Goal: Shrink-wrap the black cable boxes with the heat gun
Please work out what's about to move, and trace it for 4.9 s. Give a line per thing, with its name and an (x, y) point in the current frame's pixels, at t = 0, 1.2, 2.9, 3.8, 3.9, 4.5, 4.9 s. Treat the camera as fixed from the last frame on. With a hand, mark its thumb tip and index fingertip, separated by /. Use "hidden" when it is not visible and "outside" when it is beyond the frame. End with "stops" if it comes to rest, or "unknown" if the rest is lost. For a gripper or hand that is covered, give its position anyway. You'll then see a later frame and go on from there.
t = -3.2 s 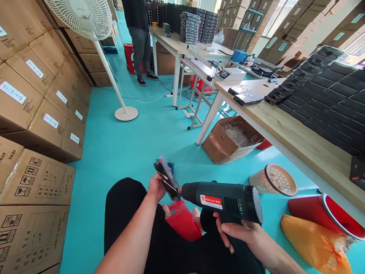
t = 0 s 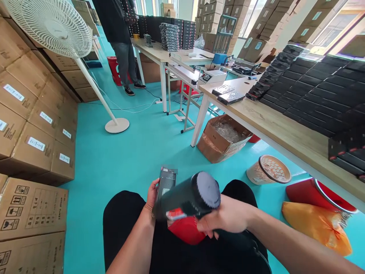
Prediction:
black heat gun: (188, 199) (209, 158) (199, 188) (222, 191) (223, 193) (206, 166) (219, 184)
black cable box: (166, 185) (169, 190) (155, 183) (161, 183) (162, 183) (170, 193) (166, 179)
left hand: (162, 178)/(169, 182) (164, 178)/(174, 177) (148, 180)/(157, 175) (157, 184)/(158, 178) (159, 184)/(159, 179) (166, 188)/(167, 183) (164, 184)/(164, 177)
right hand: (197, 226)/(203, 228) (204, 177)/(205, 176) (199, 206)/(199, 206) (221, 211)/(215, 210) (220, 215)/(216, 217) (204, 187)/(202, 185) (218, 202)/(214, 203)

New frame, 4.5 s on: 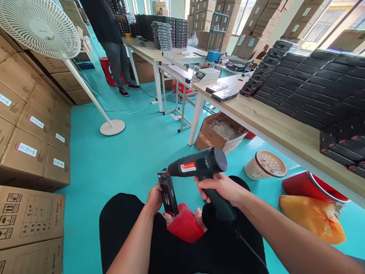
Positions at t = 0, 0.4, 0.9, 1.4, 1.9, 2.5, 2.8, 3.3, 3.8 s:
black heat gun: (200, 164) (215, 182) (219, 171) (192, 177) (203, 175) (197, 171) (197, 212) (209, 185) (196, 173)
black cable box: (168, 193) (163, 180) (169, 179) (160, 182) (165, 181) (164, 192) (161, 193) (161, 193) (164, 195)
left hand: (163, 189)/(164, 184) (161, 185)/(160, 178) (164, 186)/(164, 178) (165, 185)/(165, 180) (163, 187)/(163, 180) (160, 185)/(162, 184) (157, 183)/(162, 181) (158, 177)/(167, 180) (158, 177)/(168, 182)
right hand: (199, 185)/(197, 184) (214, 200)/(210, 201) (218, 186)/(212, 187) (198, 196)/(196, 193) (205, 193)/(203, 192) (198, 194)/(196, 192) (205, 241)/(210, 244) (208, 204)/(206, 204) (195, 196)/(193, 194)

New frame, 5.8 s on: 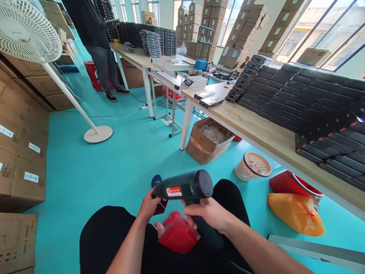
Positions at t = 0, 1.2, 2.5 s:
black heat gun: (185, 187) (191, 198) (231, 198)
black cable box: hidden (155, 199) (165, 188)
right hand: (189, 207)/(188, 202) (197, 225)/(196, 222) (233, 210)/(222, 211)

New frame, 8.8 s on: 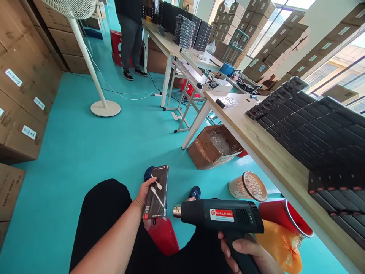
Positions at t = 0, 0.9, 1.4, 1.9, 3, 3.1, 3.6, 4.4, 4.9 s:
black heat gun: (228, 217) (203, 226) (194, 179) (193, 208) (217, 199) (213, 195) (199, 218) (221, 200) (209, 195)
black cable box: (157, 193) (159, 199) (159, 202) hidden (164, 202) (163, 202) (161, 189) (164, 201) (163, 203)
left hand: (157, 178)/(164, 181) (167, 183)/(162, 183) (162, 177)/(167, 183) unknown
right hand: (234, 241)/(220, 238) (200, 255)/(197, 250) (190, 201)/(188, 198) (193, 227)/(192, 227) (212, 209)/(205, 207) (209, 210)/(202, 208) (198, 239)/(195, 239) (218, 211)/(211, 209) (205, 216)/(199, 214)

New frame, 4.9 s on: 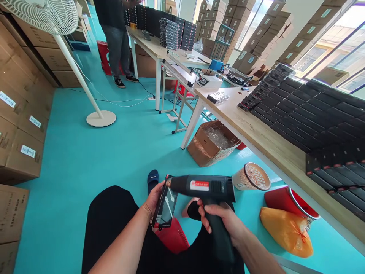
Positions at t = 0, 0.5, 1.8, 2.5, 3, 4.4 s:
black heat gun: (208, 189) (200, 200) (202, 217) (200, 221) (211, 197) (221, 198)
black cable box: (166, 203) (165, 198) (166, 197) (161, 192) (156, 187) (156, 183)
left hand: (166, 181)/(174, 187) (163, 183)/(170, 184) (162, 182)/(171, 181) (155, 177)/(165, 176) (145, 181)/(150, 181) (152, 181)/(155, 175)
right hand: (205, 210)/(201, 209) (198, 225)/(200, 227) (212, 239)/(208, 235) (205, 247)/(205, 248) (201, 218)/(197, 215) (218, 214)/(211, 212)

